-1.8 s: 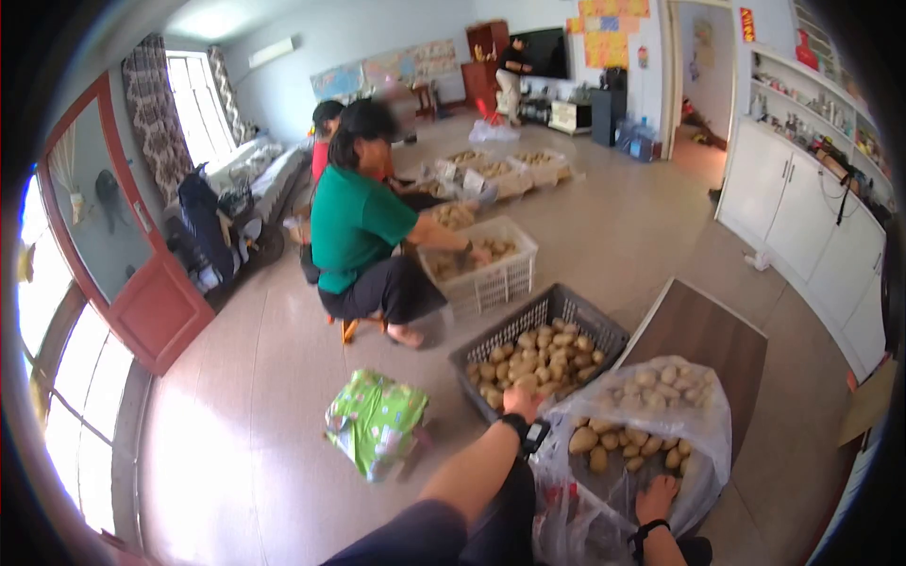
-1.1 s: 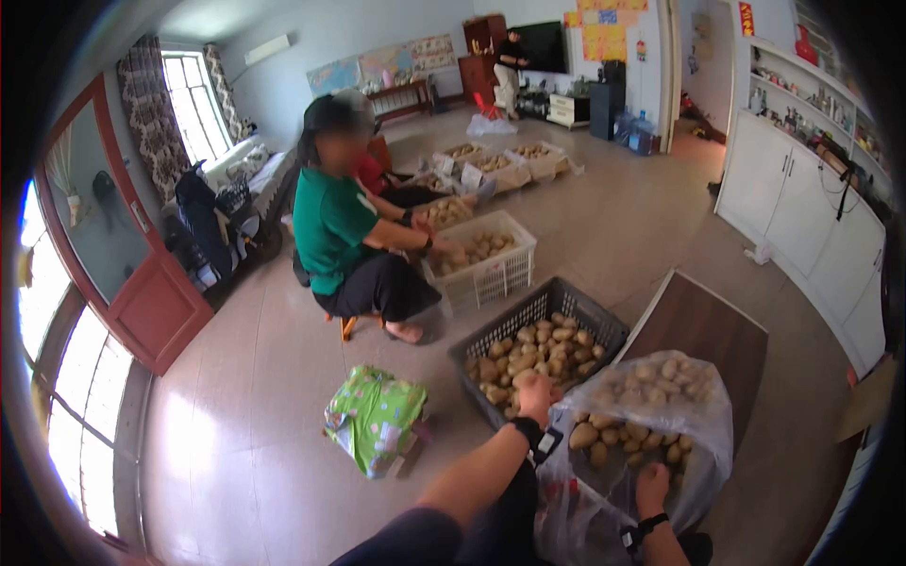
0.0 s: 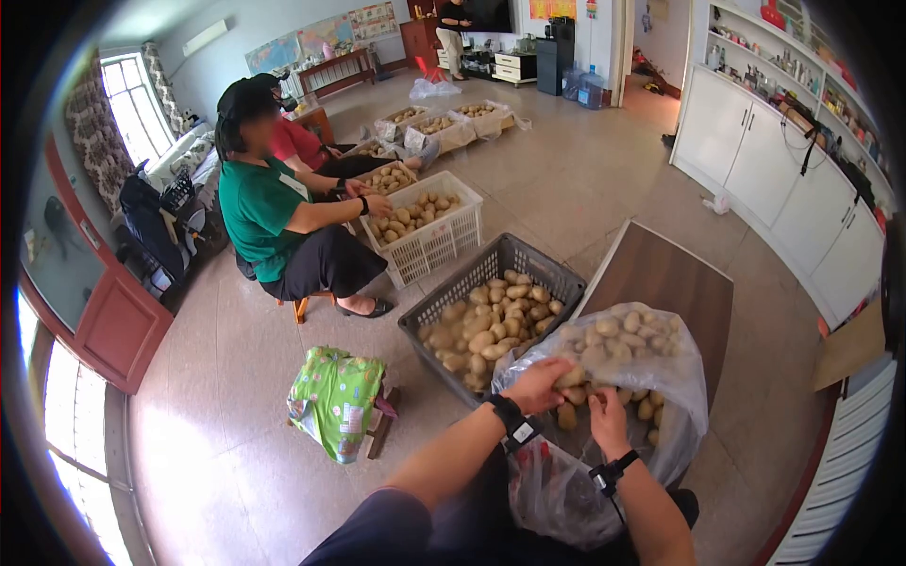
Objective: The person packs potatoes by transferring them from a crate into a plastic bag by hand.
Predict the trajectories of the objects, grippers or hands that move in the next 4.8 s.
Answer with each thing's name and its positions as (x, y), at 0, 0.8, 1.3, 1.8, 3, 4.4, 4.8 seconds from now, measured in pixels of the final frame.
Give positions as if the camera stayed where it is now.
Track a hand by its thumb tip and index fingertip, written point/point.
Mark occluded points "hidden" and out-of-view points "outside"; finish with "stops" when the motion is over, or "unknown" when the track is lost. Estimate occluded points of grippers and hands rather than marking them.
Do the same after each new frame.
yellow-brown potato: (572, 376) (484, 341) (484, 340) (481, 342) (481, 342) hidden hidden
yellow-brown potato: hidden hidden hidden (609, 400) (602, 411) (556, 365) (552, 362)
left hand: (570, 363)/(575, 367) (484, 342)/(478, 332) (485, 341)/(480, 332) (517, 339)/(518, 336) (573, 376)/(572, 382) (556, 349)/(561, 357) (551, 346)/(556, 353)
right hand: (595, 398)/(601, 393) (601, 413)/(615, 386) (602, 410)/(621, 389) (606, 412)/(621, 395) (610, 414)/(617, 404) unknown

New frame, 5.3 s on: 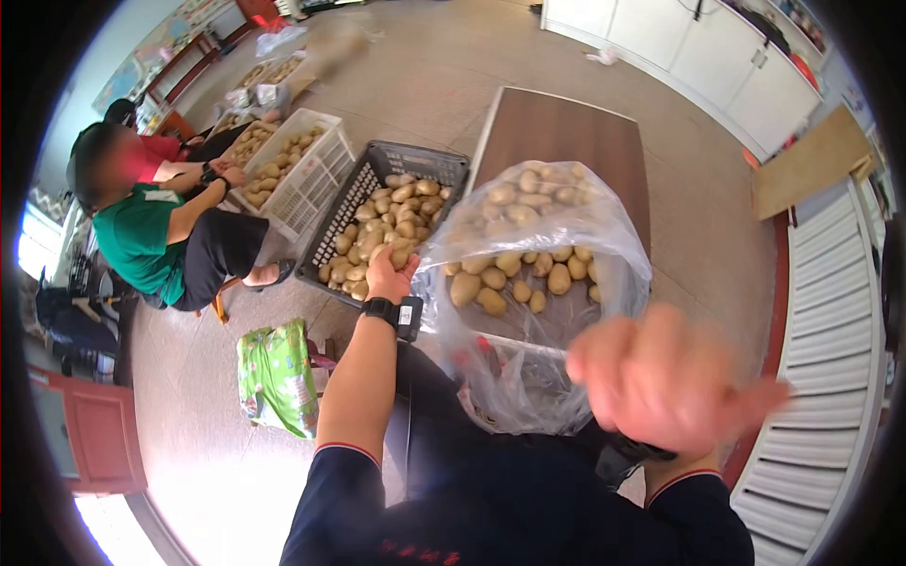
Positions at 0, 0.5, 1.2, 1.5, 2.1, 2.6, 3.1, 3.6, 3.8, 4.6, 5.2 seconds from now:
yellow-brown potato: (401, 255) (383, 247) hidden hidden hidden hidden hidden hidden hidden hidden hidden
yellow-brown potato: hidden hidden hidden hidden hidden hidden hidden hidden hidden (485, 286) (501, 295)
left hand: (388, 243)/(396, 244) (392, 259)/(388, 262) (431, 243)/(437, 244) (433, 243)/(439, 244) (428, 244)/(434, 244) (438, 245)/(443, 245) (441, 247)/(447, 245) (468, 257)/(473, 262) (487, 276)/(488, 283) (477, 293)/(475, 294) (498, 274)/(497, 278)
right hand: (774, 366)/(673, 422) (536, 332)/(531, 333) (507, 315)/(508, 288) (484, 305)/(475, 279) (476, 301)/(461, 283) (473, 307)/(461, 295) (498, 321)/(482, 313) (500, 326)/(485, 316) (498, 320)/(481, 309) (518, 326)/(504, 318) (505, 300)/(500, 283)

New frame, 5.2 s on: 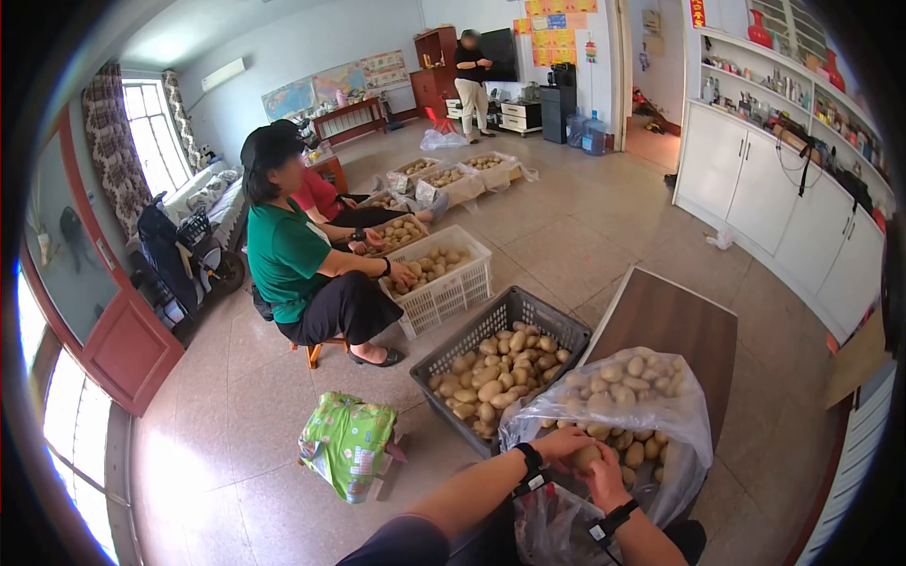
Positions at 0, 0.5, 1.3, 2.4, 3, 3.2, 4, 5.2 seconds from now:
yellow-brown potato: (586, 456) (583, 430) (499, 387) (484, 380) hidden hidden hidden hidden
yellow-brown potato: hidden hidden hidden hidden (590, 437) (578, 434) (500, 390) hidden
left hand: (591, 438)/(587, 441) (584, 415)/(586, 425) (484, 379)/(491, 382) (498, 406)/(496, 400) (583, 416)/(582, 426) (581, 421)/(585, 423) (494, 384)/(497, 382) (499, 384)/(500, 381)
right hand: (588, 460)/(589, 446) (599, 454)/(601, 449) (597, 491)/(603, 472) (613, 490)/(617, 472) (590, 435)/(585, 439) (587, 431)/(584, 435) (607, 478)/(619, 456) (626, 474)/(636, 469)

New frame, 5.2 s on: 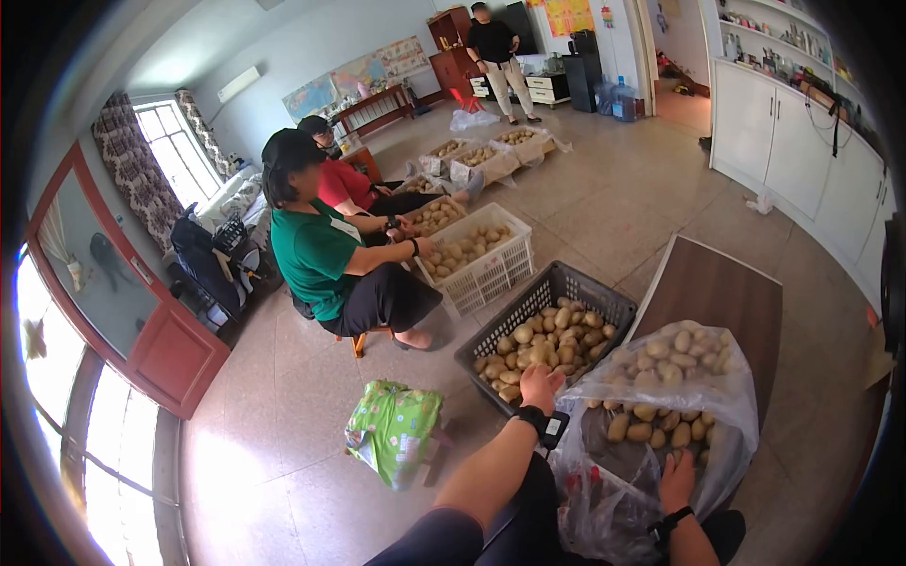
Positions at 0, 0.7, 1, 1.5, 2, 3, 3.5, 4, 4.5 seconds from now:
yellow-brown potato: hidden (641, 427) (632, 424) (612, 395) (536, 372) (534, 373) hidden hidden hidden
yellow-brown potato: hidden hidden hidden hidden hidden (661, 453) (653, 460) (636, 429) (628, 429)
left hand: (542, 365)/(544, 361) (624, 396)/(624, 401) (636, 408)/(636, 416) (614, 384)/(617, 386) (555, 363)/(559, 360) (558, 367)/(555, 360) (611, 386)/(614, 385) (636, 413)/(635, 422) (637, 420)/(637, 423)
right hand: (671, 458)/(681, 452) (640, 433)/(639, 429) (625, 430)/(633, 417) (642, 441)/(656, 420) (645, 455)/(658, 429) (652, 458)/(657, 446) (647, 464)/(653, 454) (631, 435)/(629, 438) (636, 430)/(634, 429)

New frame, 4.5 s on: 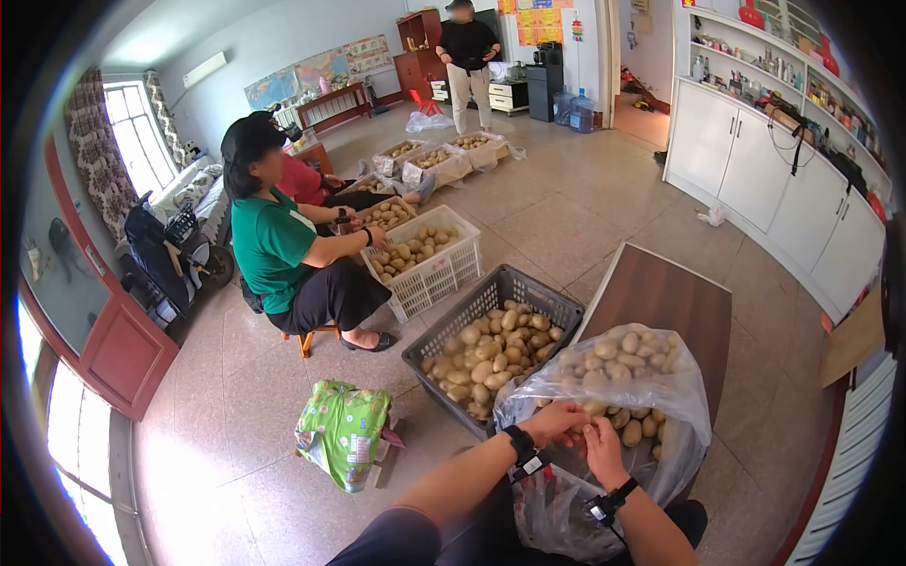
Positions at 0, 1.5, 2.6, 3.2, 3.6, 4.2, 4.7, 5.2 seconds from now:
left hand: (588, 416)/(588, 419) (558, 380)/(557, 376) (501, 371)/(495, 370) (491, 366)/(495, 366) (503, 365)/(507, 367) (505, 367)/(511, 366) (515, 367)/(520, 367) (525, 369)/(530, 370)
right hand: (587, 426)/(585, 425) (622, 448)/(634, 427) (615, 461)/(626, 441) (613, 466)/(623, 445) (613, 466)/(622, 446) (613, 467)/(622, 446) (613, 468)/(620, 446) (608, 455)/(619, 436)

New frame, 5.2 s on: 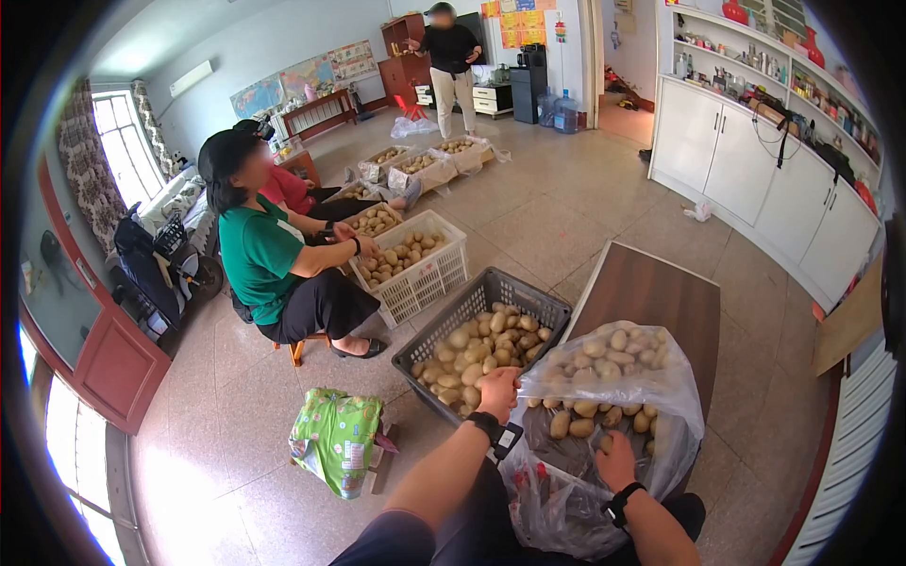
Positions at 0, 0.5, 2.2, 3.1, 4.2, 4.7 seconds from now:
yellow-brown potato: (604, 441) (595, 438) (591, 443) (590, 444) (588, 442) (575, 416)
left hand: (514, 370)/(519, 370) (517, 372)/(523, 372) (518, 373)/(523, 373) (518, 373)/(523, 374) (520, 373)/(525, 374) (542, 383)/(545, 386)
right hand: (601, 452)/(611, 433) (588, 445)/(601, 429) (586, 449)/(595, 436) (584, 451)/(593, 439) (580, 449)/(586, 437) (572, 422)/(575, 414)

